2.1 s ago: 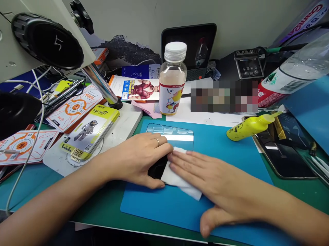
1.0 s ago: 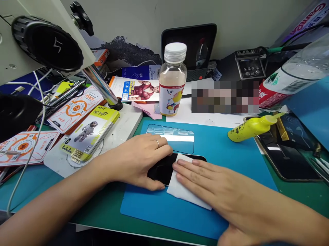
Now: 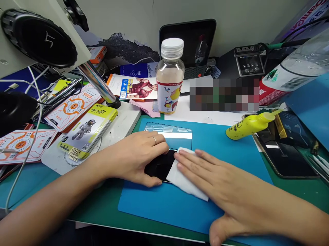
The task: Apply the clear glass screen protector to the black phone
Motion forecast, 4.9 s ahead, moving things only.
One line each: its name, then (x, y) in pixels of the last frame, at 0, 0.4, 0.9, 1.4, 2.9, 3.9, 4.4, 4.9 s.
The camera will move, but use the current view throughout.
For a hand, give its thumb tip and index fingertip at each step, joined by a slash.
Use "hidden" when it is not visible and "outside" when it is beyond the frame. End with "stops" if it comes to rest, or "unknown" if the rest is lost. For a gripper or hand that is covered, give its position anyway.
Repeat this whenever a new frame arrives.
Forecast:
white cleaning cloth: (186, 175) (189, 171) (195, 171) (206, 177) (154, 165) (180, 174) (209, 177) (211, 168)
left hand: (161, 177)/(163, 157) (160, 177)/(161, 158) (178, 210)/(194, 172) (194, 243)/(205, 178) (149, 206)/(154, 167) (185, 241)/(184, 175) outside/(213, 178) outside/(212, 163)
right hand: (205, 243)/(175, 165) (212, 228)/(180, 157) (241, 180)/(201, 134) (221, 148)/(198, 138) (231, 148)/(199, 139) (236, 158)/(198, 143) (237, 155)/(198, 142) (240, 157)/(200, 143)

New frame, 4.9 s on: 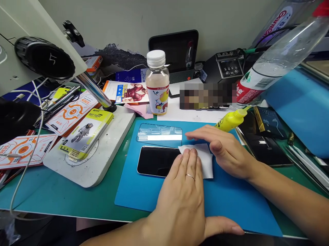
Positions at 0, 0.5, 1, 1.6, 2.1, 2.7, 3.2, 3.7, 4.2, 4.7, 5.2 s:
white cleaning cloth: (198, 161) (170, 154) (154, 155) (148, 163) (147, 169) (183, 176) (199, 161) (160, 154) (149, 155) (167, 169) (200, 165)
left hand: (248, 238)/(199, 156) (187, 196)/(168, 151) (156, 183)/(153, 149) (148, 198)/(144, 163) (146, 207)/(144, 170) (188, 215)/(184, 175) (214, 190)/(198, 156) (163, 178)/(158, 150) (147, 183)/(147, 154) (170, 208)/(166, 168) (219, 208)/(198, 161)
right hand: (212, 146)/(186, 138) (214, 146)/(187, 139) (207, 143)/(185, 137) stops

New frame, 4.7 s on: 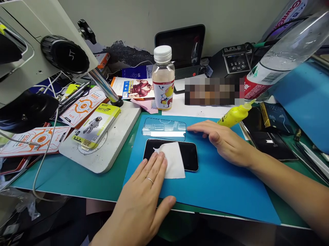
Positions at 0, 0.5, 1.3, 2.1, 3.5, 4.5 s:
white cleaning cloth: (171, 160) (203, 157) (216, 160) (227, 174) (214, 180) (214, 180)
clear glass screen protector: (164, 129) (164, 129) (164, 129) (164, 129) (164, 129) (172, 129)
left hand: (174, 195)/(171, 159) (221, 196)/(201, 153) (270, 230)/(230, 164) (226, 197)/(238, 181) (148, 133)/(153, 115) (156, 145)/(159, 112)
right hand: (211, 135)/(186, 131) (210, 134)/(187, 130) (212, 136)/(186, 130) (204, 136)/(187, 128) (180, 128)/(173, 118) (174, 139)/(171, 113)

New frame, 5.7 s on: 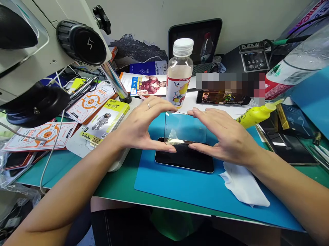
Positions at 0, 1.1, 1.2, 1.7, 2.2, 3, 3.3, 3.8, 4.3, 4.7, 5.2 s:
clear glass screen protector: (190, 129) (190, 135) (190, 137) (181, 127) (182, 129) (188, 123) (188, 122) (187, 126) (184, 129) (182, 130) (183, 133)
left hand: (177, 154)/(180, 114) (192, 153)/(206, 116) (190, 150)/(207, 115) (175, 134)/(192, 109) (175, 139)/(185, 111) (166, 139)/(166, 110) (166, 138)/(165, 112) (166, 141)/(164, 117) (165, 143)/(162, 120) (166, 143)/(162, 120) (168, 146)/(162, 122)
right hand: (189, 142)/(190, 112) (187, 147)/(193, 113) (186, 151)/(192, 113) (189, 142)/(193, 105) (189, 144)/(192, 114) (202, 138)/(205, 107) (202, 138)/(205, 107) (200, 142)/(200, 107) (199, 146)/(193, 116) (199, 145)/(190, 132) (199, 144)/(193, 133)

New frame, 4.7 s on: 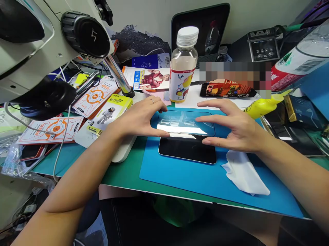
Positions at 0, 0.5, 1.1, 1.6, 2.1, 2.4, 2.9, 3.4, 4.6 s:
clear glass screen protector: (186, 124) (187, 126) (188, 131) (187, 125) (183, 111) (188, 112) (184, 118) stops
yellow squeeze bottle: (261, 107) (261, 107) (261, 107) (261, 107) (261, 107) (249, 110) (247, 109) (261, 116) (189, 138)
left hand: (170, 136)/(165, 114) (171, 139)/(165, 116) (171, 142)/(167, 121) (170, 136)/(165, 117) (168, 123)/(162, 110) (172, 123)/(167, 109) (174, 127)/(166, 113) (173, 128)/(165, 114) (172, 126)/(167, 110)
right hand: (202, 137)/(194, 125) (203, 137)/(196, 125) (203, 143)/(194, 120) (202, 138)/(193, 114) unknown

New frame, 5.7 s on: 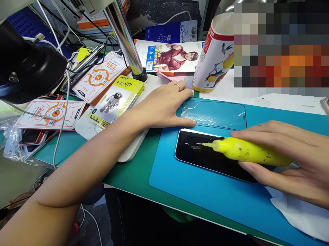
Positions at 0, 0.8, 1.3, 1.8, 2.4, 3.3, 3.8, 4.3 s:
white cleaning cloth: (302, 215) (302, 215) (302, 215) (301, 203) (262, 154) (259, 149) (256, 156) (258, 145)
clear glass screen protector: (213, 114) (213, 114) (213, 114) (213, 114) (217, 111) (219, 117) (225, 113) (224, 118)
yellow squeeze bottle: (249, 152) outside outside outside stops
left hand: (193, 123)/(192, 100) (193, 123)/(192, 98) (192, 123)/(194, 97) (193, 123)/(193, 96) (189, 119)/(192, 96) (199, 92)/(198, 101) (199, 108)/(192, 115) (205, 154)/(198, 127)
right hand: (244, 161)/(230, 137) (305, 128)/(317, 95) (295, 122)/(303, 88) (296, 204)/(272, 184) (266, 145)/(255, 150) (260, 146)/(249, 150) (257, 153)/(250, 162) (269, 141)/(254, 142)

